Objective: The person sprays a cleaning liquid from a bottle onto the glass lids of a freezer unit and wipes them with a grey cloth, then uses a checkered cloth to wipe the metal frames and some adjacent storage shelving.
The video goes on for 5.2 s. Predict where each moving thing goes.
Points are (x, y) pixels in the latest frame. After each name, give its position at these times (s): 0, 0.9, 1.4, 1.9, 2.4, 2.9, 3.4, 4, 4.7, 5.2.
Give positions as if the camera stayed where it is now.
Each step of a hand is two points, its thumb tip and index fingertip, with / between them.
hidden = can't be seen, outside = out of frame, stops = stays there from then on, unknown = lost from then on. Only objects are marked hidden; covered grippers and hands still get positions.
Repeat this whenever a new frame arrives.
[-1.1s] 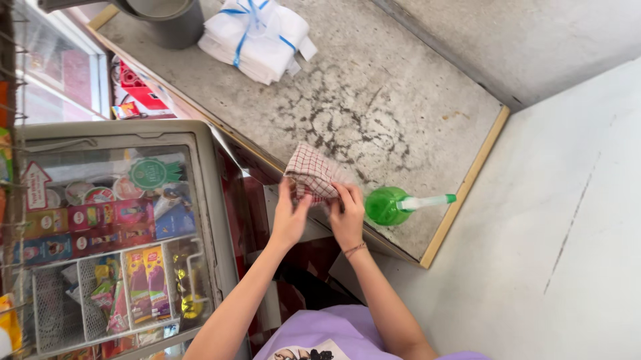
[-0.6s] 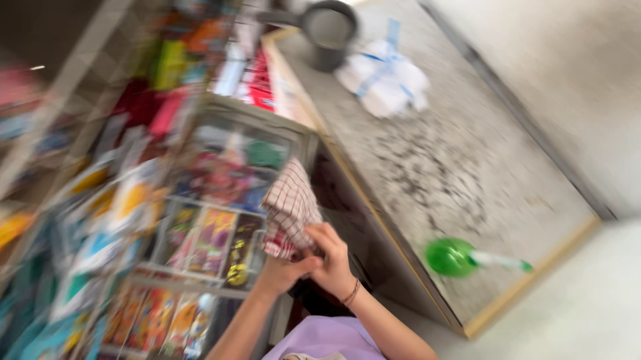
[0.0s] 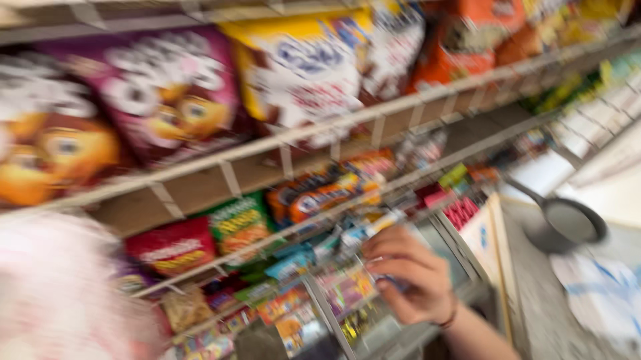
red and white checkered cloth: (65, 290) outside outside outside hidden hidden outside (192, 31) outside outside
left hand: (256, 238)/(244, 216) outside outside unknown
right hand: (381, 275)/(373, 263) (396, 7)/outside (237, 3)/outside (37, 103)/outside outside outside outside (172, 122)/(160, 0) outside/(286, 328) (288, 351)/(290, 332)

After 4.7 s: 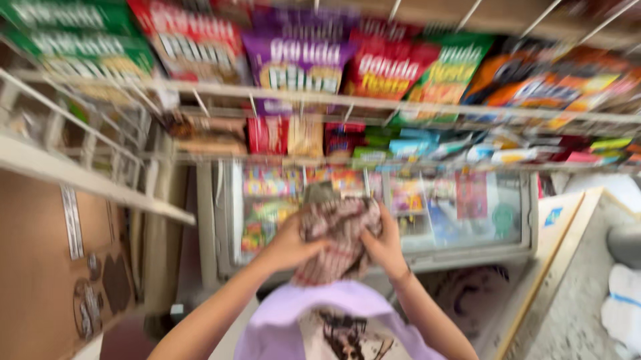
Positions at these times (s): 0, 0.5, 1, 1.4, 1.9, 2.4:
red and white checkered cloth: (338, 236) (339, 228) (347, 226) (340, 230) (366, 221) (366, 221)
left hand: (329, 241)/(321, 205) (323, 234)/(317, 219) (331, 233)/(328, 227) (323, 235)/(319, 224) (283, 288)/(284, 260) outside
right hand: (362, 226)/(369, 199) (348, 217)/(354, 204) (353, 216)/(358, 201) (351, 218)/(360, 200) (307, 233)/(308, 210) (2, 288)/outside

